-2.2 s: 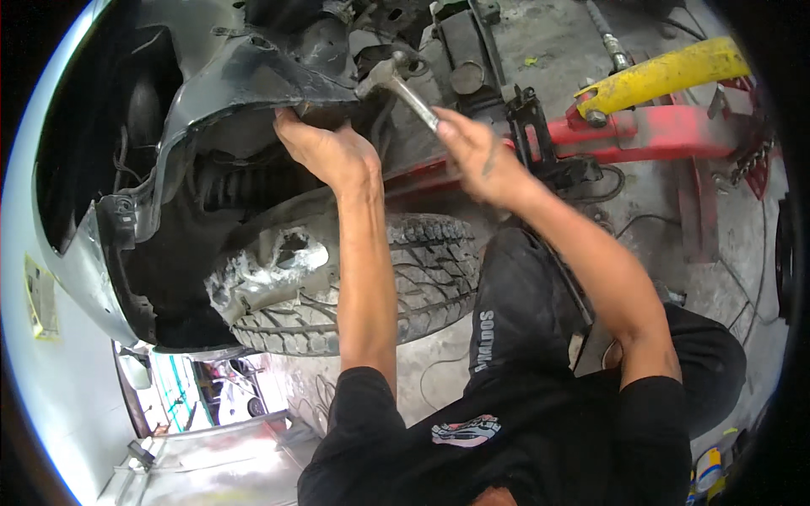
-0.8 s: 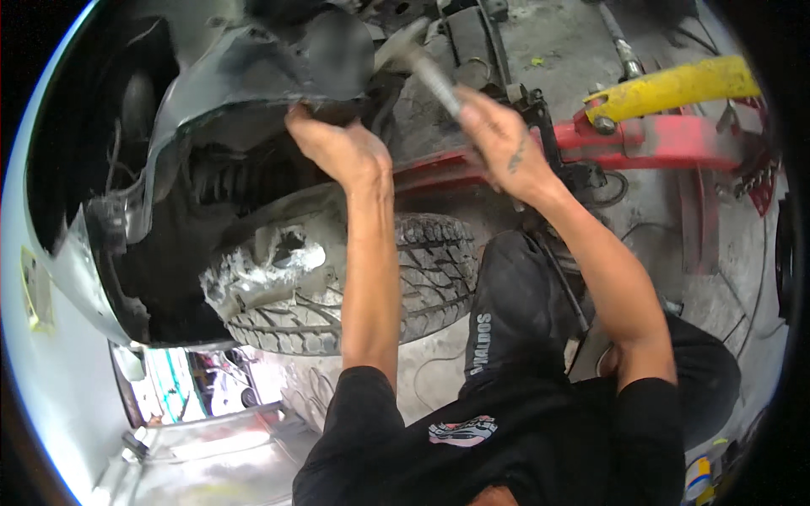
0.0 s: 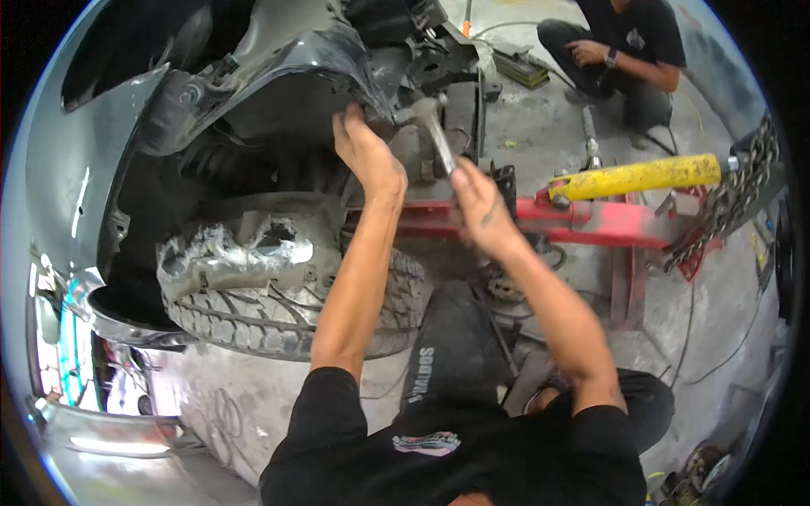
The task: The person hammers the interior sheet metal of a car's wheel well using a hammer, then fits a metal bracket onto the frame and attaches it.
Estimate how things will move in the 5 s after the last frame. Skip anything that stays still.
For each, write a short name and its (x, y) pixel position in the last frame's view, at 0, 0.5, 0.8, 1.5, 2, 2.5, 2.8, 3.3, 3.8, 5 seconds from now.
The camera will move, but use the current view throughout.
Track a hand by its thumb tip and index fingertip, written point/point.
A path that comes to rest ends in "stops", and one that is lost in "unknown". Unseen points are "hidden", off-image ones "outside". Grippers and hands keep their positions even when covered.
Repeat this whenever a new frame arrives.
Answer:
metal body hammer: (438, 137) (521, 101) (468, 96) (447, 106) (432, 72) (461, 67) (429, 84) (448, 56) (426, 104) (431, 109)
dark metal dolly block: (377, 125) (365, 125) (364, 124) (386, 113) (359, 115) (363, 114) (355, 115) (353, 115) (364, 113) (371, 116)
left hand: (350, 105)/(358, 93) (335, 104)/(346, 89) (333, 101)/(344, 85) (338, 79)/(353, 68) (313, 76)/(331, 65) (313, 87)/(329, 74) (313, 85)/(326, 73) (313, 86)/(325, 70) (320, 84)/(335, 73) (336, 100)/(341, 92)
right hand: (454, 170)/(447, 161) (525, 123)/(496, 132) (486, 127)/(476, 110) (458, 141)/(452, 115) (453, 111)/(445, 105) (477, 109)/(474, 89) (506, 113)/(487, 107) (454, 91)/(431, 96) (445, 143)/(426, 157) (451, 165)/(430, 183)

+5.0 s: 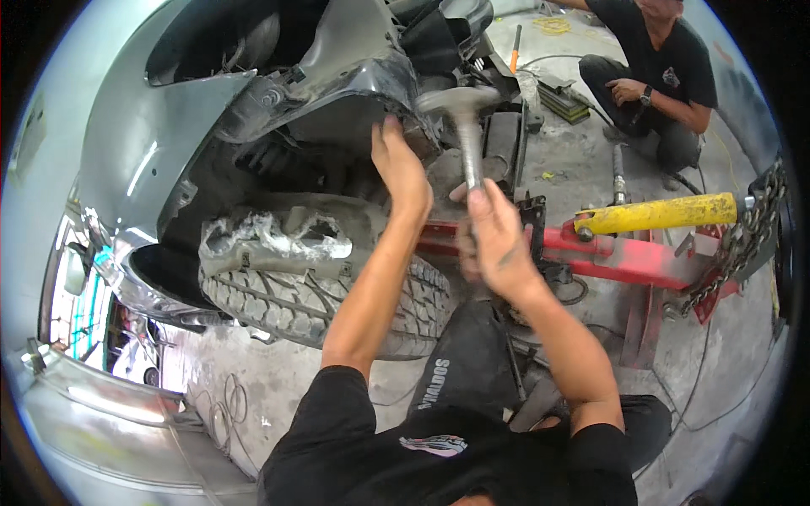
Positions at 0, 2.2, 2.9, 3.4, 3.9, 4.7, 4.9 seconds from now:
metal body hammer: (470, 139) (448, 167) (462, 177) (456, 176) (497, 197) (500, 194) (508, 154)
dark metal dolly block: (418, 139) (418, 142) (416, 138) (406, 138) (413, 134) (398, 142) (397, 139)
left hand: (389, 121)/(393, 114) (392, 111)/(402, 104) (387, 109)/(405, 103) (382, 110)/(382, 99) (383, 110)/(396, 100) (382, 115)/(393, 100) (380, 118)/(395, 110)
right hand: (481, 189)/(462, 204) (474, 212)/(468, 225) (498, 207)/(488, 214) (470, 207)/(461, 217) (475, 214)/(483, 204) (482, 180)/(490, 176) (491, 164)/(500, 156)

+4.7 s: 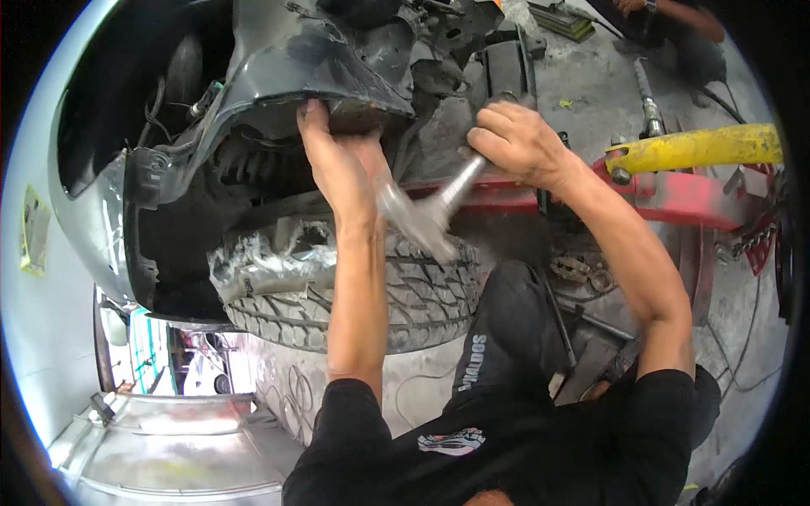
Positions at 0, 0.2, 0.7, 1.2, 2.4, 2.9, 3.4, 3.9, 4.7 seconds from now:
metal body hammer: (449, 196) (442, 123) (472, 116) (467, 138) (546, 201) (651, 284) (652, 298) stops
dark metal dolly block: (354, 119) (354, 115) (368, 110) (363, 114) (504, 213) (592, 317) hidden hidden hidden
black slotted metal bracket: (549, 192) (549, 192) (549, 192) (549, 192) (549, 192) (549, 192) (565, 182) (471, 242) (391, 154)
left hand: (320, 96)/(333, 72) (321, 99)/(342, 80) (319, 95)/(337, 66) (328, 96)/(344, 68) (469, 189)/(484, 182) (605, 303)/(606, 307) (564, 276)/(562, 262) (500, 277)/(493, 240) (376, 87)/(399, 75)
right hand: (481, 131)/(489, 124) (488, 108)/(495, 96) (496, 100)/(500, 94) (494, 100)/(497, 92) (595, 214)/(604, 208) (661, 295)/(668, 279) (581, 203)/(590, 194) (549, 204)/(535, 201) (446, 141)/(423, 135)

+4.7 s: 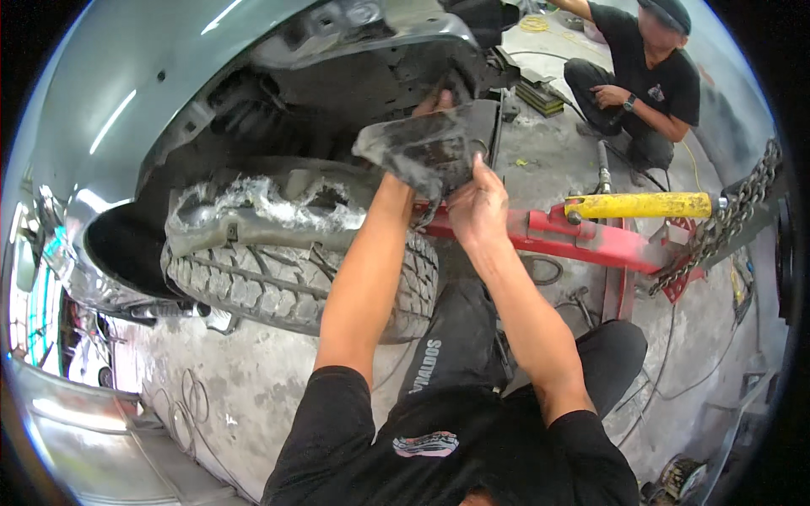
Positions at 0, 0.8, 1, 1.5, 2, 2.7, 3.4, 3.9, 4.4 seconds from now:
black slotted metal bracket: (443, 145) (412, 154) (407, 155) (423, 156) (427, 162) stops
left hand: (440, 91)/(447, 92) (421, 67)/(437, 83) (425, 68)/(440, 82) (433, 74)/(445, 81) (442, 82)/(451, 77) (442, 83)/(455, 84) (437, 78)/(447, 80) (441, 84)/(452, 78) (420, 110)/(422, 94)
right hand: (478, 152)/(457, 143) (457, 163)/(434, 175) (458, 165)/(437, 180) (447, 181)/(440, 172) (446, 180)/(442, 170) (450, 182)/(444, 169) (450, 183)/(445, 169) (452, 183)/(448, 172) (474, 177)/(457, 166)

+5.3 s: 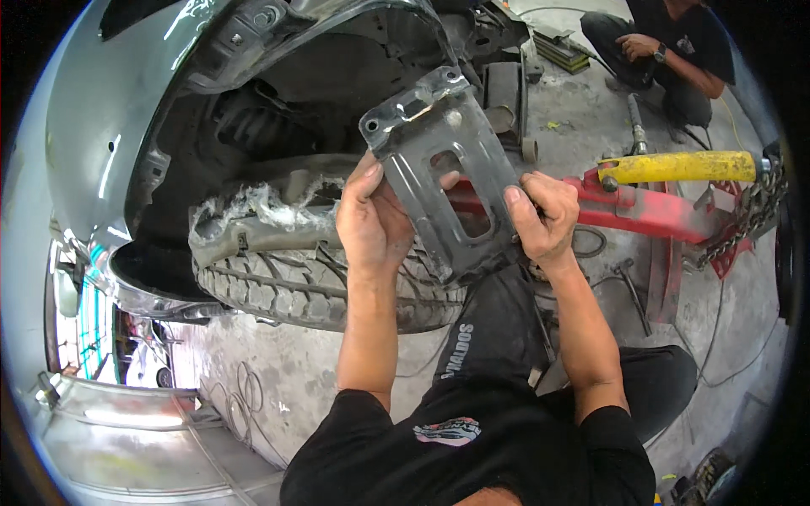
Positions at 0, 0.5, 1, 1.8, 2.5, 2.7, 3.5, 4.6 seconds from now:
black slotted metal bracket: (443, 177) (438, 186) (418, 179) (453, 176) (426, 235) (427, 243) (425, 241) (418, 237)
left hand: (370, 158)/(405, 124) (364, 176)/(392, 143) (368, 161)/(389, 148) (418, 164)/(432, 149) (433, 173)/(453, 162) (442, 191)/(466, 179) (439, 190)/(470, 215) (440, 181)/(464, 184)
right hand: (508, 189)/(532, 207) (506, 193)/(531, 207) (472, 213)/(505, 235) (495, 185)/(495, 170) (474, 215)/(444, 165) (476, 210)/(447, 175) (476, 210)/(459, 187) (483, 197)/(483, 176)

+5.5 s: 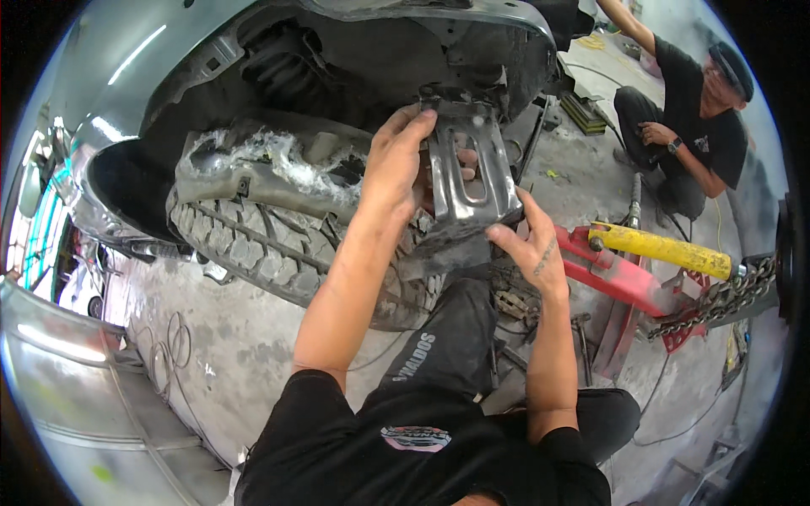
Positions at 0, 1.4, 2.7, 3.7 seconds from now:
black slotted metal bracket: (466, 171) (485, 148) (479, 167) (592, 296)
left hand: (432, 108)/(439, 108) (503, 82)/(513, 78) (498, 85)/(510, 84) (540, 81)/(510, 72)
right hand: (492, 223)/(503, 186) (511, 173)/(481, 156) (506, 178)/(495, 159) (623, 264)/(629, 260)

